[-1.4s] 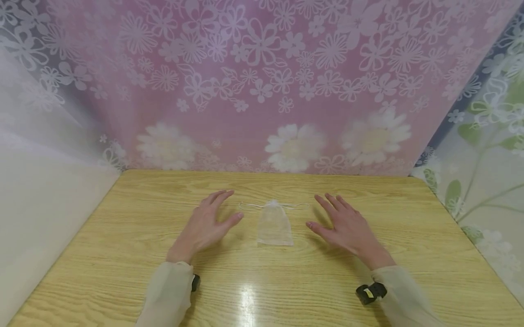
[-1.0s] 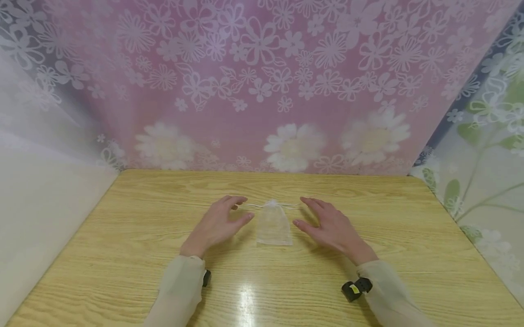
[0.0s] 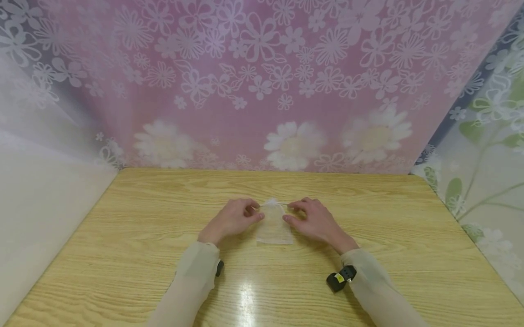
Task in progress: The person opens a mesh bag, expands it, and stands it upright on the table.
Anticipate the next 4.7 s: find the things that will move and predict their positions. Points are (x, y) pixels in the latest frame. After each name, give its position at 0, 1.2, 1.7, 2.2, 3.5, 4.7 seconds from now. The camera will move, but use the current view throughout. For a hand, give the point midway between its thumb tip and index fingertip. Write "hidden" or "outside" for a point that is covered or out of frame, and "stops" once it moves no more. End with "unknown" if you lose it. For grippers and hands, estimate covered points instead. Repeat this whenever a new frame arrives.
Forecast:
left hand: (268, 211) (270, 211) (271, 203) (274, 198) (282, 211) (279, 214)

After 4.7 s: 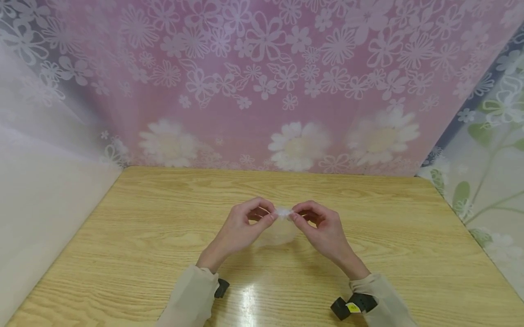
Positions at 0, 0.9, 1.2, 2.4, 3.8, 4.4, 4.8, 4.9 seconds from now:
left hand: (283, 215) (278, 216) (279, 217) (277, 217) (271, 216) stops

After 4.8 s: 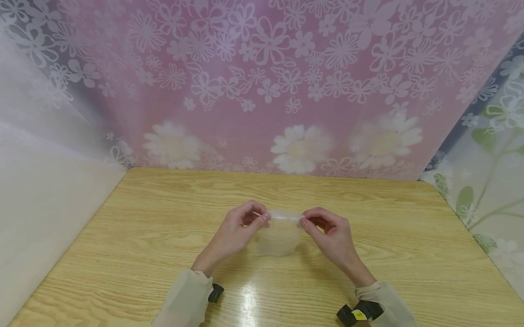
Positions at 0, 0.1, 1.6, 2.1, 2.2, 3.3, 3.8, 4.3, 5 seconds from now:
sheer white mesh drawstring bag: (281, 233) (281, 233) (281, 235) (281, 237) (281, 237) (279, 244) (280, 261) stops
left hand: (275, 217) (274, 217) (271, 215) (270, 216) (270, 216) (276, 222) (275, 240) stops
right hand: (307, 220) (307, 220) (308, 218) (309, 219) (309, 218) (300, 222) (299, 240) (302, 242) (304, 239)

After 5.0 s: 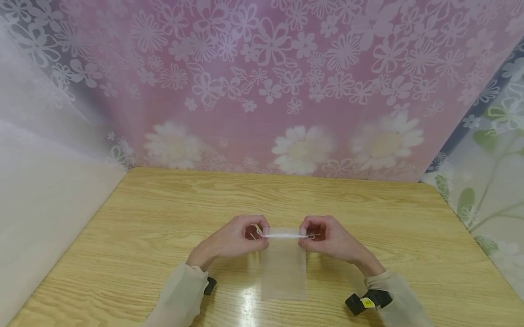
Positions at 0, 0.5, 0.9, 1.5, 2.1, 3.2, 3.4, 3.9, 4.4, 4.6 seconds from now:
sheer white mesh drawstring bag: (283, 264) (281, 251) (279, 240) (280, 233) (283, 226) (288, 228) (289, 227) (288, 223) stops
left hand: (273, 242) (277, 219) (272, 206) (270, 200) (273, 196) (276, 224) (278, 226) (278, 227) (274, 218) (273, 216)
right hand: (305, 241) (304, 225) (305, 216) (305, 223) (305, 222) (308, 214) stops

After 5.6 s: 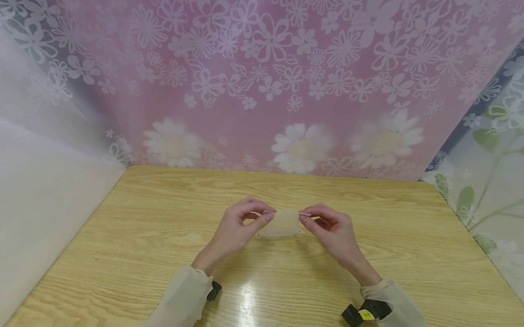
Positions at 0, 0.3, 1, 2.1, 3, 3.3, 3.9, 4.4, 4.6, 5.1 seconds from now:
sheer white mesh drawstring bag: (282, 225) (281, 231) (282, 233) (284, 240) (279, 230) (279, 228) (286, 225) (286, 227) (284, 230) (287, 232)
left hand: (279, 215) (280, 214) (282, 216) (287, 219) (286, 215) stops
right hand: (307, 216) (306, 216) (303, 219) (298, 218) (297, 217) (294, 216) (297, 214) stops

